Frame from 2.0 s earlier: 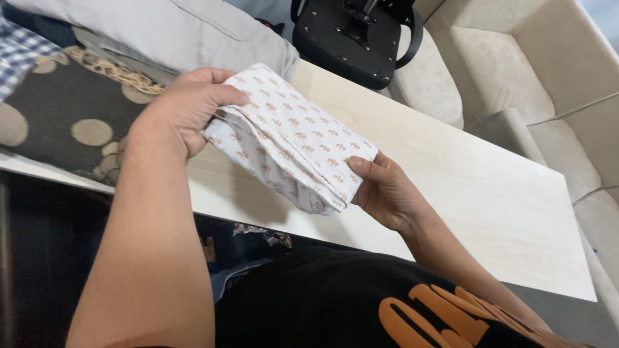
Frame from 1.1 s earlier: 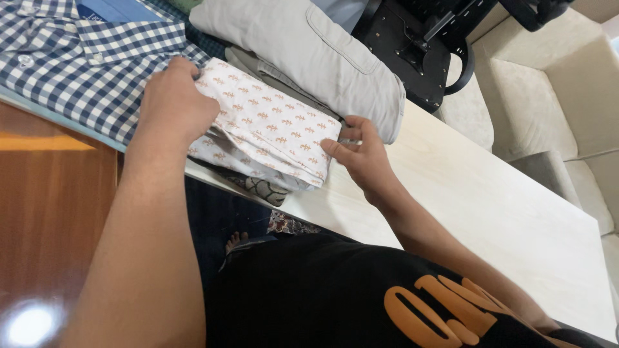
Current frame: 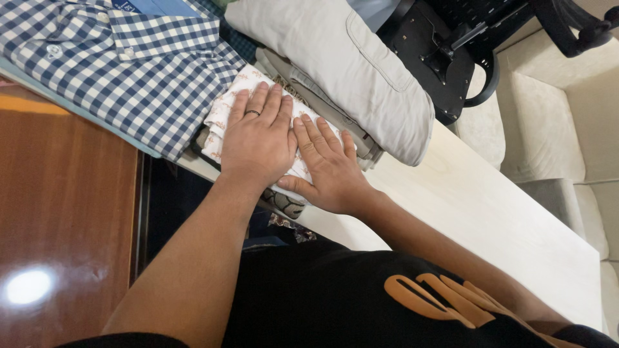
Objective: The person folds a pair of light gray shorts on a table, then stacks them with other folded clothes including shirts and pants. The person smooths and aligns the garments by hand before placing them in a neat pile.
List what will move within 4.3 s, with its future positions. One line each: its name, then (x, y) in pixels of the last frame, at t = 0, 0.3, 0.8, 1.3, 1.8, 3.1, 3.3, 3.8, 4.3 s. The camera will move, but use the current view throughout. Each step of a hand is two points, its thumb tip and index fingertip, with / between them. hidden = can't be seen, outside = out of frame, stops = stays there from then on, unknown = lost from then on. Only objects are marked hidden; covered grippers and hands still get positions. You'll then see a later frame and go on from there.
light gray elastic-waist shorts: (343, 68) (343, 68) (343, 68) (333, 55) (454, 81) (453, 187) (458, 183) (461, 180) (455, 177)
left hand: (295, 124)/(286, 96) (294, 125)/(285, 94) (296, 124)/(284, 95) (314, 103)/(312, 95) (393, 101)/(341, 99) (406, 152)/(388, 138) (418, 138)/(400, 116) (437, 123)/(414, 119) (432, 119)/(423, 118)
right hand: (281, 184)/(300, 124) (283, 185)/(301, 124) (361, 142)/(371, 91) (364, 134)/(370, 91) (560, 53)/(541, 50) (494, 221)/(496, 215) (505, 196)/(509, 191) (532, 181)/(517, 164) (533, 183)/(512, 180)

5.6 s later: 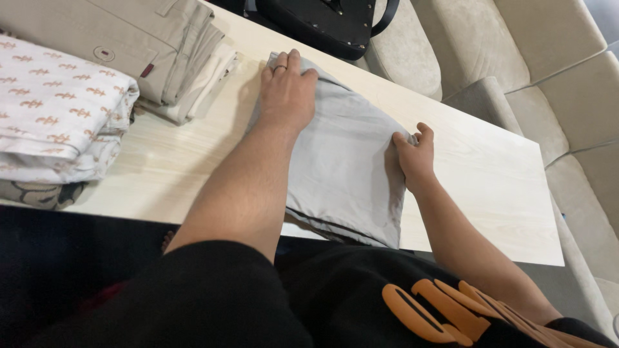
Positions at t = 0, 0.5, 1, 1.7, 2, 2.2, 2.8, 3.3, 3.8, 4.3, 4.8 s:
light gray elastic-waist shorts: (340, 155) (353, 164) (344, 163) (343, 177) (387, 147) (382, 136) (349, 137) (347, 136) (350, 124) (351, 134) (347, 134)
left hand: (304, 86)/(312, 70) (301, 72)/(302, 74) (300, 66)/(289, 53) (333, 94)/(342, 106) (312, 44)/(315, 42) (279, 12)/(265, 1) (237, 99)/(213, 73) (246, 119)/(202, 89) (252, 117)/(210, 90) (245, 116)/(208, 93) (176, 79)/(132, 59)
right hand: (396, 137)/(420, 126) (406, 142)/(406, 139) (403, 150)/(415, 134) (350, 143)/(346, 131) (474, 144)/(478, 124) (536, 151)/(533, 145) (434, 184)/(450, 172) (434, 186)/(445, 175) (398, 171)/(419, 156) (477, 166)/(476, 157) (595, 189)/(599, 180)

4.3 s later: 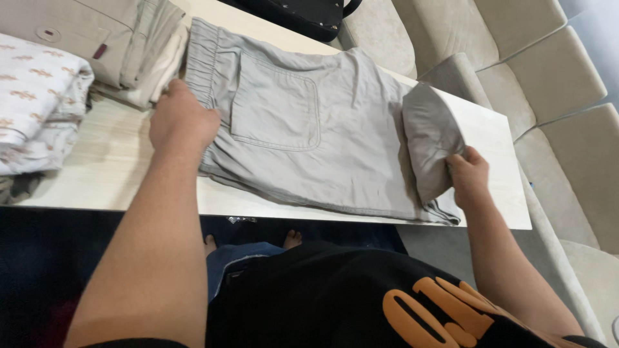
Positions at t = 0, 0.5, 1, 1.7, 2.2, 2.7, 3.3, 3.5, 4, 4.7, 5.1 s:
light gray elastic-waist shorts: (329, 130) (325, 130) (293, 129) (309, 135) (330, 142) (327, 142) (327, 157) (327, 157) (327, 157) (316, 155) (317, 156)
left hand: (218, 114)/(178, 91) (142, 77)/(90, 56) (168, 81)/(138, 43) (285, 71)/(281, 45) (305, 67)/(301, 62) (315, 59)/(317, 56) (334, 127)/(333, 101) (331, 134)/(334, 110) (333, 132)/(336, 117) (338, 135)/(336, 114) (331, 143)/(341, 107)
right hand: (451, 158)/(450, 149) (556, 176)/(560, 167) (484, 166)/(492, 154) (388, 109)/(388, 95) (362, 78)/(363, 74) (360, 87)/(358, 80) (346, 146)/(341, 123) (343, 145)/(344, 120) (350, 140)/(362, 112) (337, 148)/(336, 116) (345, 146)/(343, 123)

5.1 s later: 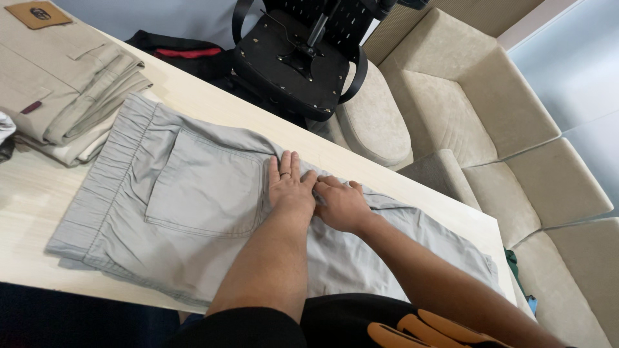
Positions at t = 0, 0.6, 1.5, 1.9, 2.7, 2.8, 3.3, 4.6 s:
light gray elastic-waist shorts: (285, 217) (285, 222) (276, 202) (283, 209) (274, 194) (260, 195) (202, 192) (245, 199)
left hand: (300, 205)/(313, 171) (310, 192)/(315, 172) (298, 191)/(307, 161) (298, 196)/(307, 164) (307, 192)/(311, 172) (310, 193)/(312, 175) (295, 216)/(308, 195) (147, 172)/(141, 150)
right hand: (314, 209)/(315, 186) (313, 224)/(323, 195) (480, 266)/(497, 280) (511, 260)/(501, 260) (458, 108)/(433, 93) (417, 100)/(396, 85) (258, 96)/(257, 81) (315, 189)/(332, 165)

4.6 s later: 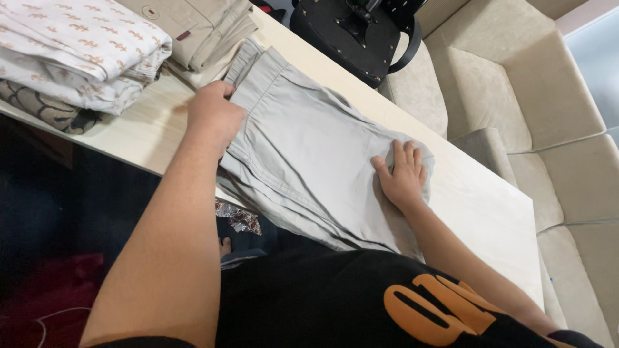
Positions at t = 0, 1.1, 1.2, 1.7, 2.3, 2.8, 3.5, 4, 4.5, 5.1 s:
light gray elastic-waist shorts: (319, 155) (310, 155) (310, 155) (310, 150) (300, 145) (300, 150) (301, 158) (303, 155) (300, 154) (303, 159)
left hand: (242, 112)/(236, 91) (284, 141)/(273, 107) (284, 141)/(273, 106) (284, 141)/(273, 106) (275, 139)/(262, 103) (269, 137)/(259, 102) (271, 136)/(261, 101) (273, 135)/(263, 100) stops
right hand: (374, 160)/(393, 142) (376, 179)/(388, 164) (375, 178)/(385, 161) (397, 177)/(414, 178) (350, 169)/(377, 149) (388, 190)/(405, 189) (408, 207)/(406, 209) (405, 200)/(406, 202) (405, 194)/(406, 196) (410, 195)/(411, 197)

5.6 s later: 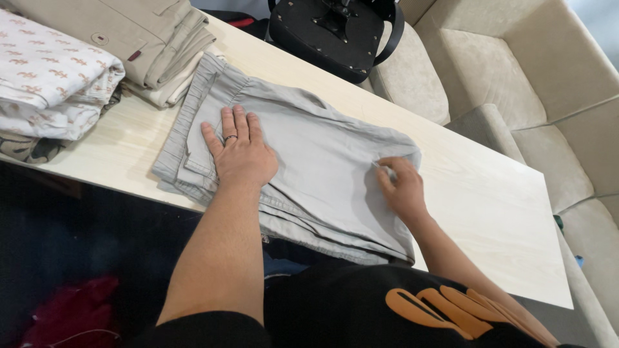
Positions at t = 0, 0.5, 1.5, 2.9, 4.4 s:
light gray elastic-waist shorts: (298, 162) (298, 162) (298, 162) (298, 162) (297, 147)
left hand: (265, 147)/(251, 115) (281, 159)/(272, 126) (289, 145)/(275, 120) (309, 152)/(297, 95) (237, 125)/(187, 99)
right hand: (385, 173)/(389, 166) (340, 186)/(356, 159) (374, 171)/(382, 152) (355, 166)/(385, 133) (370, 170)/(383, 156)

